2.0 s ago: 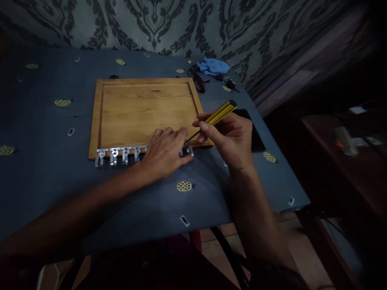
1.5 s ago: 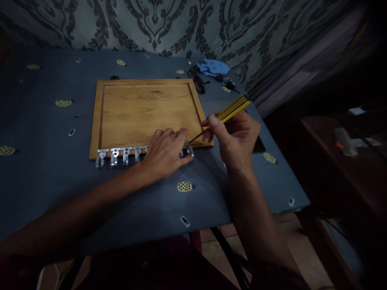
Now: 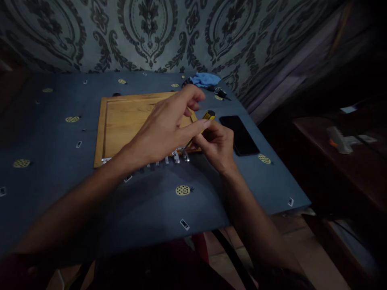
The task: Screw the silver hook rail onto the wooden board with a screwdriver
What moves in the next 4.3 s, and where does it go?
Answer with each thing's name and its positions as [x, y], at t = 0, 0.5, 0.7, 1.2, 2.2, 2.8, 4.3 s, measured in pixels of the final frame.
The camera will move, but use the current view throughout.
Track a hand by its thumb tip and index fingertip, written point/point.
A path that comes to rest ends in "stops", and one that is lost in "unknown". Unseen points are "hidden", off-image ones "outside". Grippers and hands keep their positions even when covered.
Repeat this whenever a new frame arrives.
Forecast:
yellow and black screwdriver: [203, 125] [203, 123] [201, 125] [198, 129] [195, 122] [195, 125] [199, 124]
left hand: [202, 122]/[205, 107] [209, 119]/[215, 120] [208, 120]/[212, 121] [205, 118]/[208, 120] [203, 115]/[207, 112] [199, 120]/[204, 117] [200, 120]/[211, 115]
right hand: [185, 132]/[194, 136] [186, 133]/[192, 134] [187, 141]/[191, 135] [187, 153]/[186, 141] [184, 156]/[183, 136] [185, 156]/[184, 138] [184, 156]/[185, 140]

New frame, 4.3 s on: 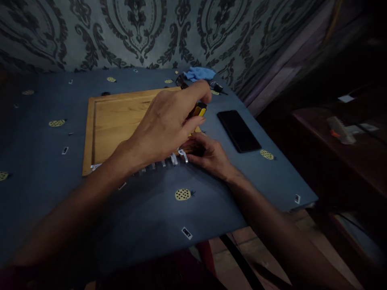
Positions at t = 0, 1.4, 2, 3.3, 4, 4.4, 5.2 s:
yellow and black screwdriver: [196, 121] [194, 117] [191, 112] [195, 118] [187, 110] [189, 115] [192, 116]
left hand: [198, 117]/[209, 111] [189, 121]/[207, 110] [184, 115]/[203, 101] [194, 121]/[208, 114] [185, 110]/[203, 100] [191, 114]/[203, 110] [185, 119]/[205, 112]

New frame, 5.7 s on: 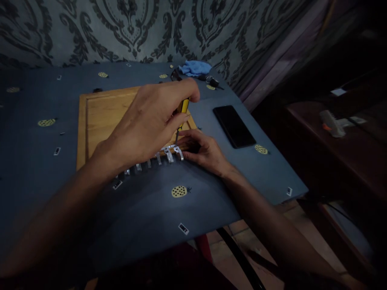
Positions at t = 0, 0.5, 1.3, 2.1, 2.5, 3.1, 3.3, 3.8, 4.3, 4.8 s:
yellow and black screwdriver: [184, 110] [187, 113] [190, 118] [188, 118] [185, 115] [185, 115] [186, 116] [178, 119] [167, 141] [167, 139]
left hand: [182, 112]/[197, 105] [182, 115]/[200, 110] [195, 119]/[210, 116] [188, 120]/[197, 117] [184, 114]/[196, 112] [189, 116]/[195, 113] [189, 116]/[196, 115] [184, 120]/[193, 113] [165, 144]/[173, 135] [164, 143]/[173, 134]

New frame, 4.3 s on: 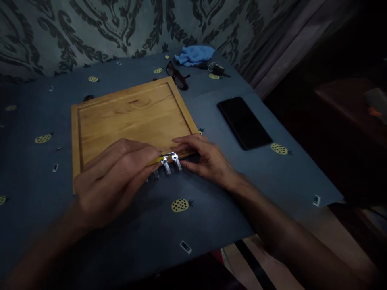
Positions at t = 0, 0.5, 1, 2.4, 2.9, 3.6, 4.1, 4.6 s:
yellow and black screwdriver: [155, 161] [155, 158] hidden [151, 133] [160, 137] hidden hidden hidden
left hand: [153, 165]/[162, 153] [153, 162]/[162, 151] [181, 148]/[188, 147] [157, 137]/[169, 118] [164, 141]/[177, 124] [181, 142]/[194, 138] [179, 143]/[189, 139] unknown
right hand: [176, 162]/[170, 142] [176, 162]/[171, 142] [177, 160]/[171, 143] [176, 162]/[170, 143] [176, 161]/[171, 143] [177, 161]/[171, 146] [175, 161]/[171, 146] [177, 160]/[174, 149]

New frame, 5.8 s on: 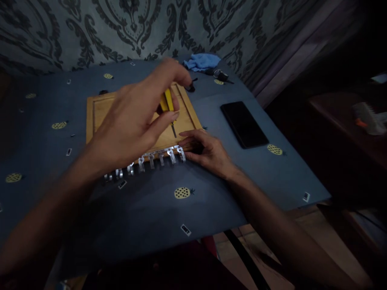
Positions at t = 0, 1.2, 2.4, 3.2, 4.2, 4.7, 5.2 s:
yellow and black screwdriver: [168, 103] [181, 132] [145, 116] [136, 149] stops
left hand: [176, 115]/[192, 93] [184, 136]/[200, 127] [153, 116]/[149, 111] [183, 163]/[182, 141] [184, 161]/[181, 143] [182, 159]/[178, 142] [53, 135]/[59, 134]

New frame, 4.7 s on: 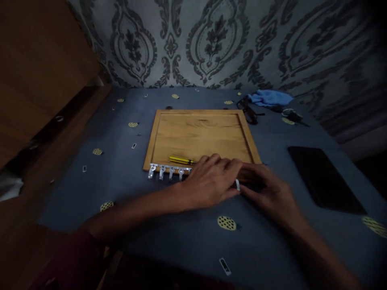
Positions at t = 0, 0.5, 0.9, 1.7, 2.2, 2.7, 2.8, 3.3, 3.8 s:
left hand: [238, 188]/[237, 169] [130, 129]/[133, 129] [136, 136]/[140, 135] [138, 134]/[139, 137] [138, 132]/[138, 134] [142, 132]/[141, 133] [145, 133]/[145, 134] [170, 139]/[167, 141] [203, 154]/[199, 155]

